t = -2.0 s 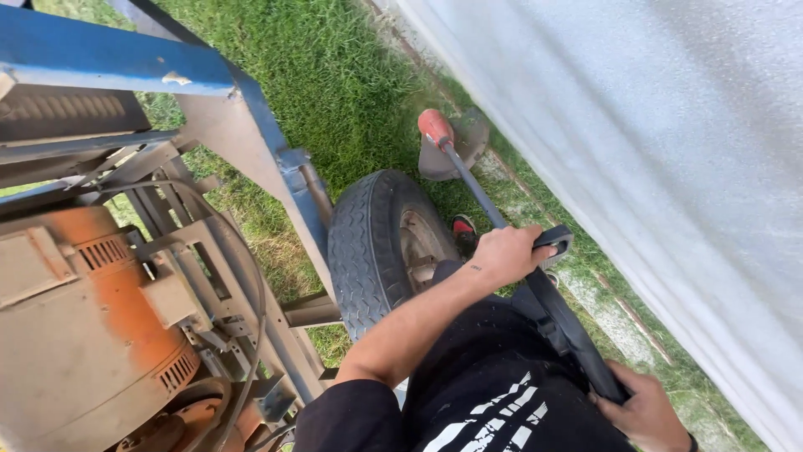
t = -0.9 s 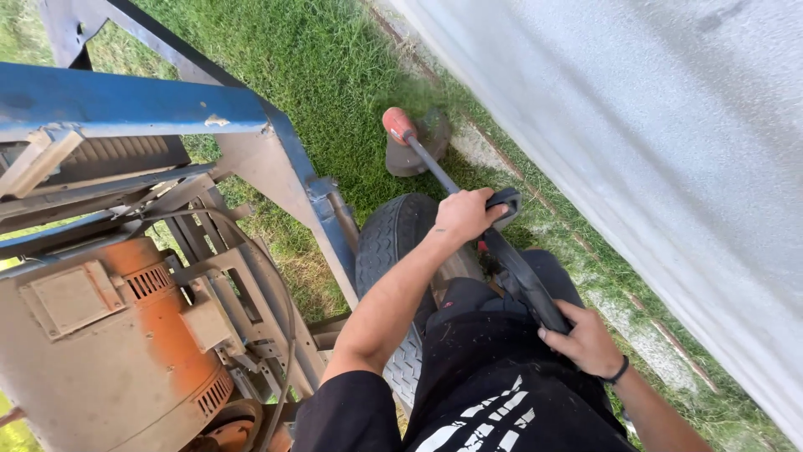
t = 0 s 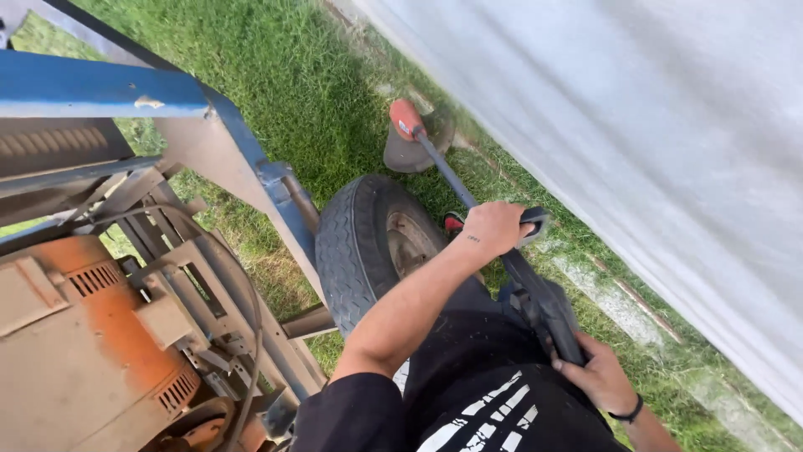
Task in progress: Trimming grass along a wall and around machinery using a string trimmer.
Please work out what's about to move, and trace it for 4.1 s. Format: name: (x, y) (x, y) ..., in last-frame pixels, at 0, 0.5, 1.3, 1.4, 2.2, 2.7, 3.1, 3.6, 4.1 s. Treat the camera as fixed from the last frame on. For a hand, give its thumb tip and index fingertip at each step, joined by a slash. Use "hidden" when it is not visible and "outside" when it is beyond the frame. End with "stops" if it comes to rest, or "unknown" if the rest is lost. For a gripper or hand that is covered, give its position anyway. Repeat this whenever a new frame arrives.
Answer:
string trimmer with orange head: (492, 231) (585, 308) (635, 390) (636, 392) (586, 360) (549, 344) (532, 329) (518, 310) (545, 336)
left hand: (535, 223)/(515, 221) (621, 294)/(604, 286) (706, 434)/(675, 410) (702, 436)/(671, 413) (633, 395)/(614, 373) (592, 365)/(576, 345) (566, 340)/(549, 328) (543, 312)/(527, 302) (576, 339)/(557, 325)
right hand: (557, 359)/(551, 338) (632, 438)/(621, 415) outside outside outside outside outside (583, 442)/(588, 425) outside

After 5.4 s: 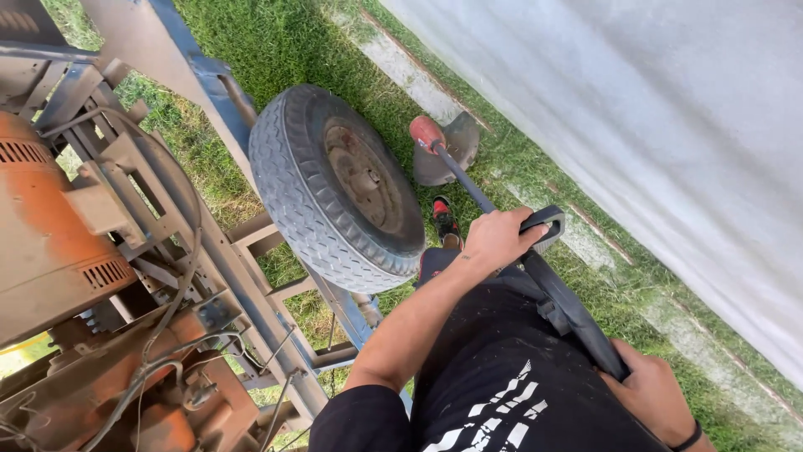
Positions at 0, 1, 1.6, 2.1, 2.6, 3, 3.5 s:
string trimmer with orange head: (512, 236) (442, 170) (505, 209) (523, 314) (537, 442) (554, 439) (574, 392)
left hand: (545, 227)/(525, 226) (458, 151)/(449, 155) (507, 185)/(497, 199) (501, 317)/(486, 307) outside (636, 442)/(614, 425) (674, 432)/(647, 419)
right hand: (600, 374)/(600, 352) (510, 294)/(518, 272) (617, 295)/(600, 252) (633, 365)/(629, 336) outside/(564, 444) outside/(594, 448) (546, 387)/(533, 369)

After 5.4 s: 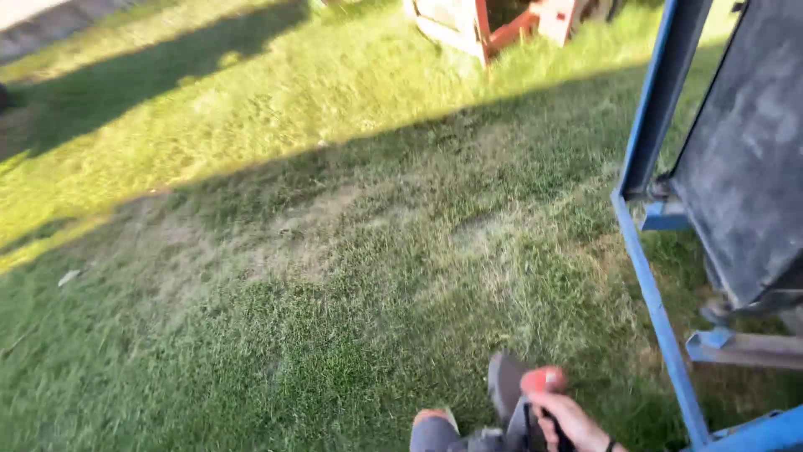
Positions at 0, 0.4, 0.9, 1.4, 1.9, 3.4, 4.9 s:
string trimmer with orange head: (517, 421) (471, 260) (471, 145) (478, 64) (523, 11) outside outside
right hand: (529, 397)/(540, 417) (495, 253)/(497, 266) (500, 160)/(500, 168) (503, 83)/(501, 87) (532, 30)/(529, 32) outside outside

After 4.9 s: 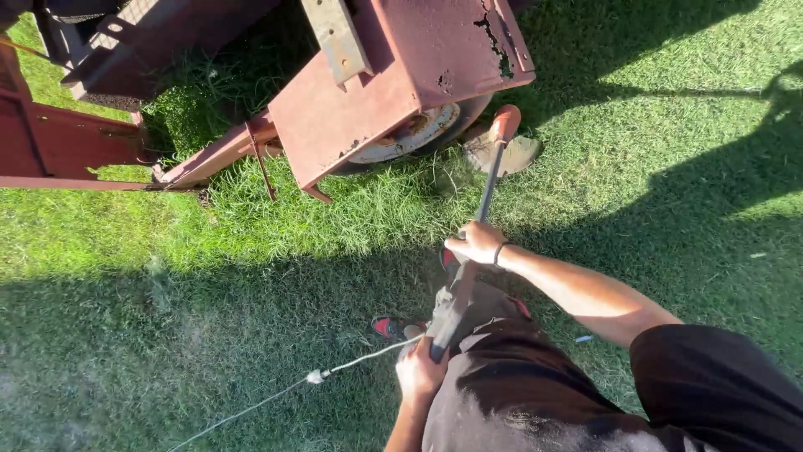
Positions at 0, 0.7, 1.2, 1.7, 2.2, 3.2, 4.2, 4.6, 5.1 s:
string trimmer with orange head: (474, 245) (460, 262) (489, 235) (457, 292) (413, 336) (452, 298) (423, 323) (448, 311) (415, 326)
left hand: (446, 352)/(433, 353) (431, 374)/(419, 374) (464, 342)/(449, 343) (432, 423)/(426, 427) outside (430, 444)/(425, 433) outside outside outside
right hand: (446, 242)/(464, 252) (431, 263)/(449, 272) (459, 234)/(479, 244) (428, 308)/(444, 316) (392, 373)/(411, 369) (416, 317)/(434, 324) (398, 344)/(419, 347) (418, 329)/(434, 334) (393, 349)/(413, 347)

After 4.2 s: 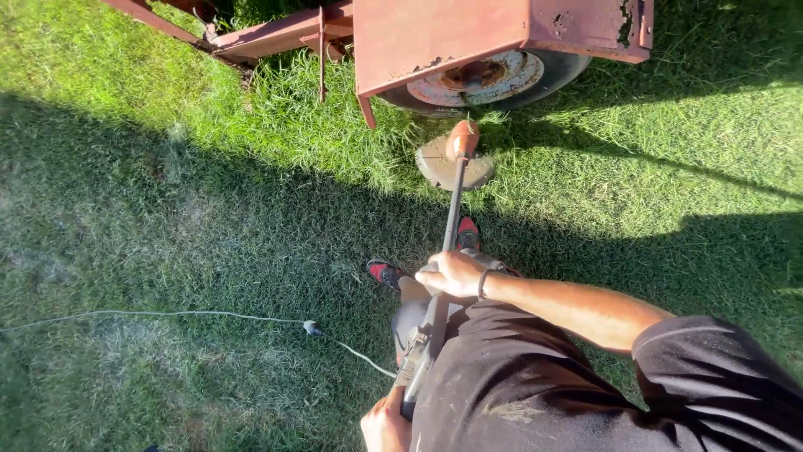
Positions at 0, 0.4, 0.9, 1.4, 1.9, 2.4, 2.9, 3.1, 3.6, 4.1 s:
string trimmer with orange head: (445, 264) (474, 261) (435, 265) (454, 257) (504, 252) (437, 308) (336, 320) (309, 305) (270, 264) (212, 262)
left hand: (415, 398)/(406, 397) (416, 394)/(412, 386) (414, 399)/(409, 401) (418, 379)/(410, 373) (432, 360)/(423, 357) (369, 420)/(357, 416) (300, 450)/(292, 439) (280, 434)/(273, 421) (224, 388)/(222, 373) (152, 369)/(150, 363)
right hand: (417, 274)/(437, 284) (440, 267)/(454, 277) (410, 277)/(430, 283) (428, 261)/(444, 268) (475, 248)/(494, 259) (411, 302)/(421, 312) (305, 327)/(322, 336) (273, 318)/(289, 319) (231, 269)/(246, 278) (180, 260)/(196, 270)

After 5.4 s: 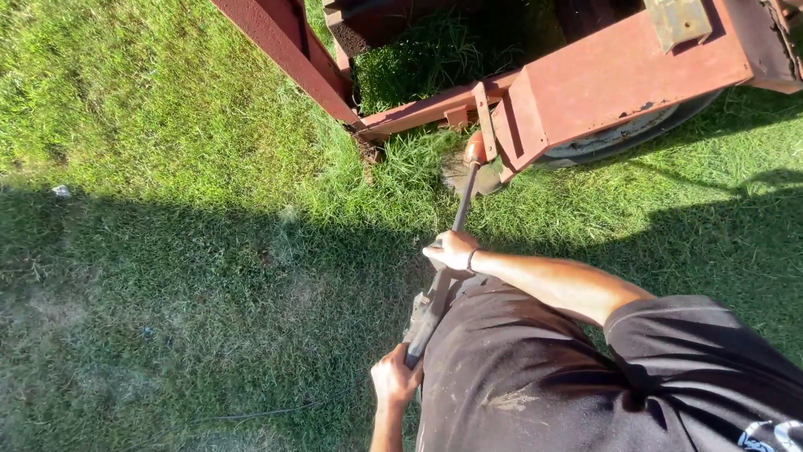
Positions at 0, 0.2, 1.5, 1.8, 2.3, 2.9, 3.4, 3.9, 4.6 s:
string trimmer with orange head: (452, 249) (450, 256) (459, 282) (456, 295) (445, 322) (410, 346) (413, 313) (386, 261) (379, 257)
left hand: (423, 354)/(413, 361) (431, 366)/(420, 369) (421, 394)/(410, 396) (423, 412)/(413, 409) outside outside (385, 443)/(374, 434) (347, 369)/(337, 373) (348, 362)/(336, 358)
right hand: (423, 249)/(439, 256) (421, 258)/(436, 264) (432, 282)/(447, 276) (425, 296)/(444, 304) (414, 327)/(434, 335) (385, 364)/(398, 348) (383, 321)/(397, 324) (361, 259)/(382, 260) (363, 257)/(382, 258)

